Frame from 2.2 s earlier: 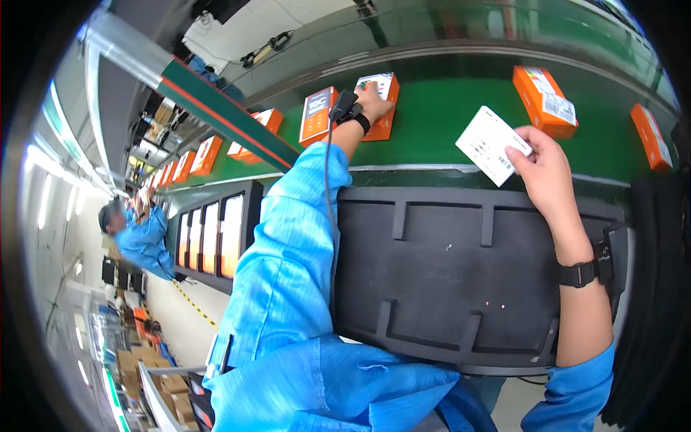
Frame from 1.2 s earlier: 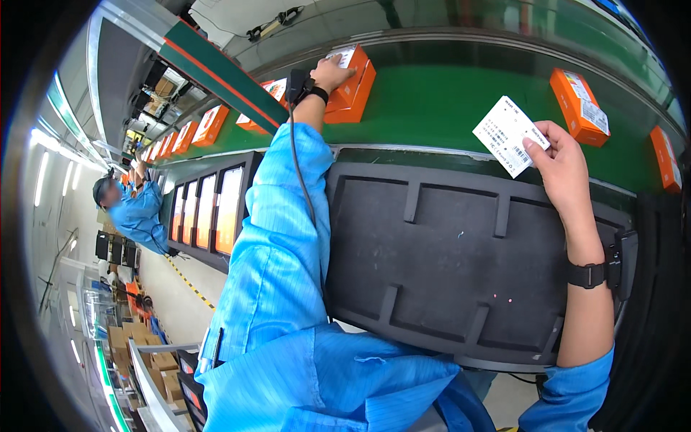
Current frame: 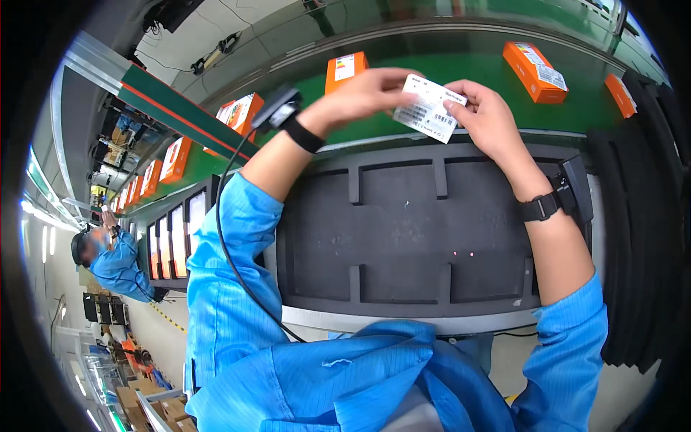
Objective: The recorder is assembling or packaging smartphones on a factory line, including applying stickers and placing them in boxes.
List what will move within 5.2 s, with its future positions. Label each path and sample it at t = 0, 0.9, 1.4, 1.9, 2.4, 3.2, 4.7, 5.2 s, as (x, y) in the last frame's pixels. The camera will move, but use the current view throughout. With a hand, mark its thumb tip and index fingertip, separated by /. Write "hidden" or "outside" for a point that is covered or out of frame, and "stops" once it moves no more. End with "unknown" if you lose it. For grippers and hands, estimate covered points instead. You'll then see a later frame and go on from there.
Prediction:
white barcode label: (430, 108) (395, 94) stops
white barcode label: hidden hidden hidden hidden hidden (298, 202) (301, 232) (312, 224)
10C Wave smartphone: hidden hidden (322, 234) (322, 234) (322, 234) (329, 231) (273, 88) (304, 92)
black foam tray: (416, 232) (450, 226) hidden hidden hidden hidden hidden hidden
left hand: (393, 79)/(398, 77) (340, 48)/(341, 43) (261, 84)/(292, 73) (331, 124)/(346, 122) (284, 178)/(297, 159) (299, 224)/(307, 208) (267, 85)/(273, 84) (292, 86)/(289, 88)
right hand: (448, 103)/(446, 95) (564, 230)/(580, 216) unknown

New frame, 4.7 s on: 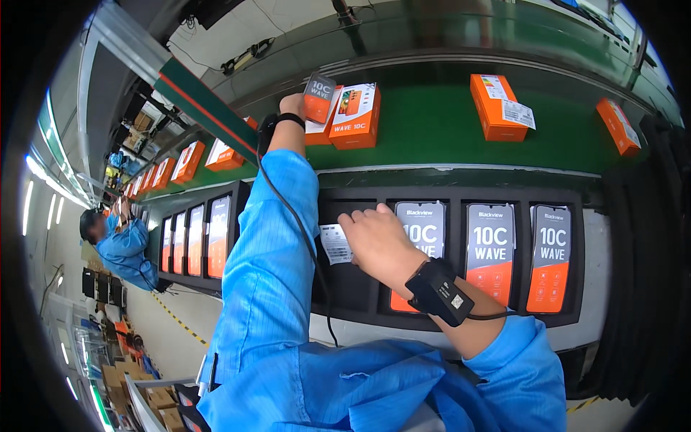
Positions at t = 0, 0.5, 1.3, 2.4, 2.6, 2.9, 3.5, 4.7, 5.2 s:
orange phone box: (355, 114) (355, 114) (360, 105) (381, 115) (522, 115) stops
white barcode label: (336, 243) (350, 235) (345, 239) (409, 111) (533, 122) stops
10C Wave smartphone: (317, 99) (349, 108) hidden hidden hidden hidden hidden hidden hidden
10C Wave smartphone: (419, 238) (419, 238) (419, 238) (419, 238) (419, 238) (419, 238) (419, 238) (336, 113) (255, 74)
left hand: (312, 95)/(318, 96) (338, 101)/(334, 102) (357, 105)/(355, 86) (374, 128)/(376, 122) (380, 125)/(385, 120) (310, 107)/(333, 95) (368, 265)/(373, 230) (315, 113)/(327, 108) (247, 80)/(251, 73)
right hand: (366, 250)/(361, 223) (359, 246)/(351, 224) (362, 246)/(356, 226) (417, 110)/(419, 101) (422, 98)/(430, 85) (451, 133)/(447, 131) (397, 139)/(400, 134) (432, 228)/(432, 215) (320, 213)/(311, 202)

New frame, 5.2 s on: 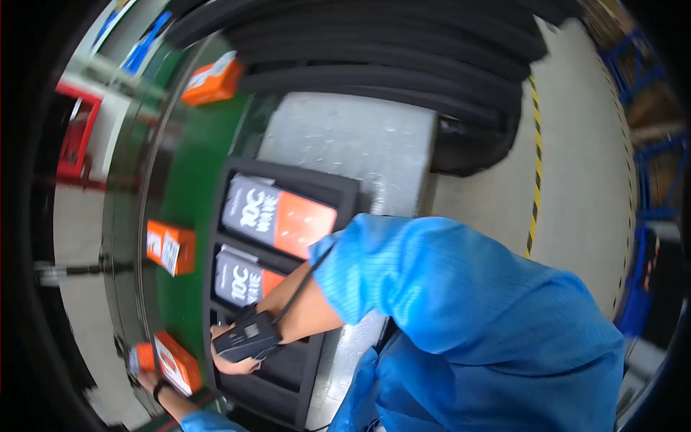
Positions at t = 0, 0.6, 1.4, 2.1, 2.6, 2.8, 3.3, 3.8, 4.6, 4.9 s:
orange phone box: (178, 363) (178, 363) (178, 363) (173, 295) (146, 307) (164, 308) (177, 304) (183, 260) stops
white barcode label: (271, 307) (285, 311) (278, 319) (282, 327) (282, 330) (282, 329) (286, 325) (229, 268) (183, 263) (183, 263)
10C Wave smartphone: (140, 359) (170, 300) (187, 312) (175, 318) hidden hidden hidden hidden hidden hidden
left hand: (144, 367)/(139, 361) (161, 305)/(163, 303) (166, 336)/(172, 339) (186, 275)/(171, 286) (161, 299)/(143, 296) (176, 302)/(158, 298) (187, 292)/(168, 292) (183, 307)/(182, 302) (167, 335)/(167, 319) (113, 358)/(106, 325)
right hand: (240, 374)/(231, 376) (267, 312)/(255, 309) (258, 331)/(243, 334) (261, 333)/(245, 330) (260, 334)/(244, 333) (262, 334)/(245, 332) (260, 330)/(245, 328) (207, 292)/(206, 285) (211, 281)/(164, 251) unknown

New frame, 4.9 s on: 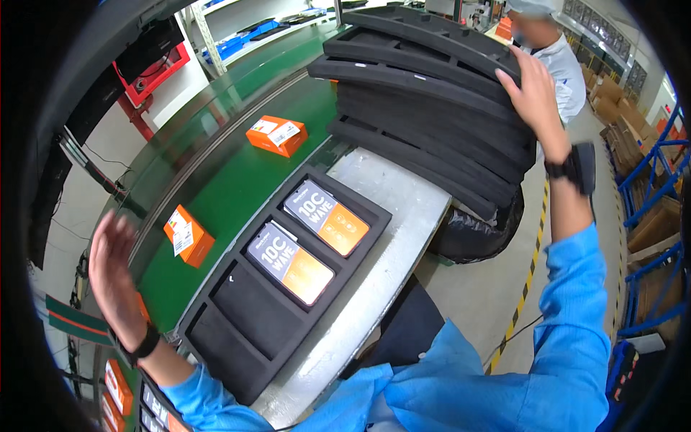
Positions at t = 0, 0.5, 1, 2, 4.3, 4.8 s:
10C Wave smartphone: (290, 264) (290, 264) (290, 264) (290, 264) (301, 246) (296, 249)
black foam tray: (432, 32) (491, 78) hidden hidden hidden hidden
stack of black foam trays: (426, 108) (426, 108) (424, 139) (549, 277) hidden hidden
left hand: (110, 234)/(121, 208) (303, 78)/(300, 87) (326, 98)/(331, 109) (468, 259)/(470, 256) (298, 239)/(282, 230) (278, 240)/(279, 229)
right hand: (506, 76)/(513, 57) (589, 129)/(584, 117) (517, 170)/(503, 167) (618, 341)/(612, 331) (381, 203)/(370, 203) (338, 110)/(325, 110)

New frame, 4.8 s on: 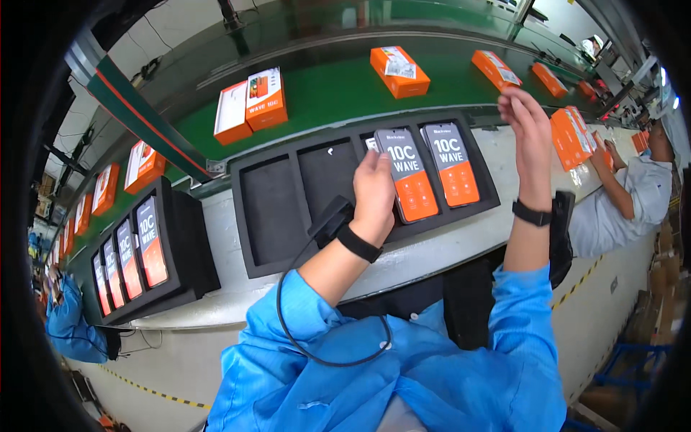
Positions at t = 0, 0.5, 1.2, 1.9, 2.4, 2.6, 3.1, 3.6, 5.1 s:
orange phone box: (266, 98) (266, 98) (266, 98) (373, 76) (294, 64) (318, 68) (323, 78) (304, 76) (352, 73)
white barcode label: (371, 145) (371, 145) (387, 161) (364, 161) (387, 161) (387, 160) (373, 164) (417, 130) (364, 72)
10C Wave smartphone: (406, 174) (376, 153) (261, 89) (301, 76) (301, 76) hidden hidden hidden hidden
left hand: (388, 154)/(392, 145) (347, 137)/(359, 133) (239, 84)/(243, 82) (323, 93)/(320, 68) (280, 65)/(266, 57) (301, 73)/(289, 63) (304, 97)/(298, 70) (291, 76)/(289, 73) (450, 139)/(430, 117)
right hand: (519, 101)/(507, 91) (429, 110)/(421, 108) (393, 177)/(394, 152) (375, 178)/(374, 150) (391, 174)/(387, 148) (391, 176)/(389, 150) (385, 178)/(384, 153) (416, 117)/(410, 113) (497, 147)/(494, 138)

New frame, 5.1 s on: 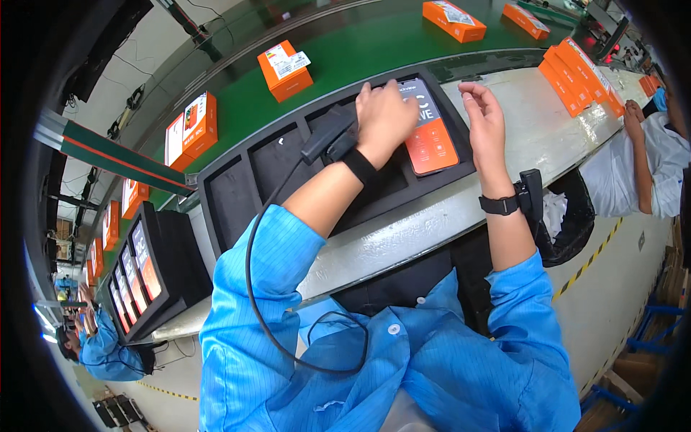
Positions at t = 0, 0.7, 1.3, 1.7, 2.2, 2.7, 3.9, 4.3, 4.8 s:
orange phone box: (199, 122) (199, 122) (199, 122) (199, 122) (218, 107) (195, 99) (235, 96) (262, 95) (267, 85)
white barcode label: hidden hidden (403, 109) (276, 94) (255, 118) (247, 126) (246, 110) (224, 107) (249, 97)
10C Wave smartphone: (425, 126) (413, 112) (175, 112) (196, 131) (201, 126) hidden hidden hidden hidden
black foam tray: (329, 167) (329, 167) (329, 167) (329, 167) (329, 167) (329, 167) (329, 167) (329, 167) (311, 197)
left hand: (410, 101)/(385, 83) (383, 96)/(396, 98) (160, 110)/(167, 104) (182, 123)/(185, 127) (251, 97)/(228, 96) (218, 84)/(202, 79) (210, 98)/(216, 95) (225, 103)/(220, 98) (256, 100)/(261, 84)
right hand: (468, 97)/(463, 88) (477, 81)/(467, 76) (436, 123)/(424, 97) (326, 78)/(321, 70) (290, 103)/(287, 98) (283, 110)/(279, 105) (284, 85)/(280, 80) (243, 89)/(242, 81) (415, 127)/(429, 97)

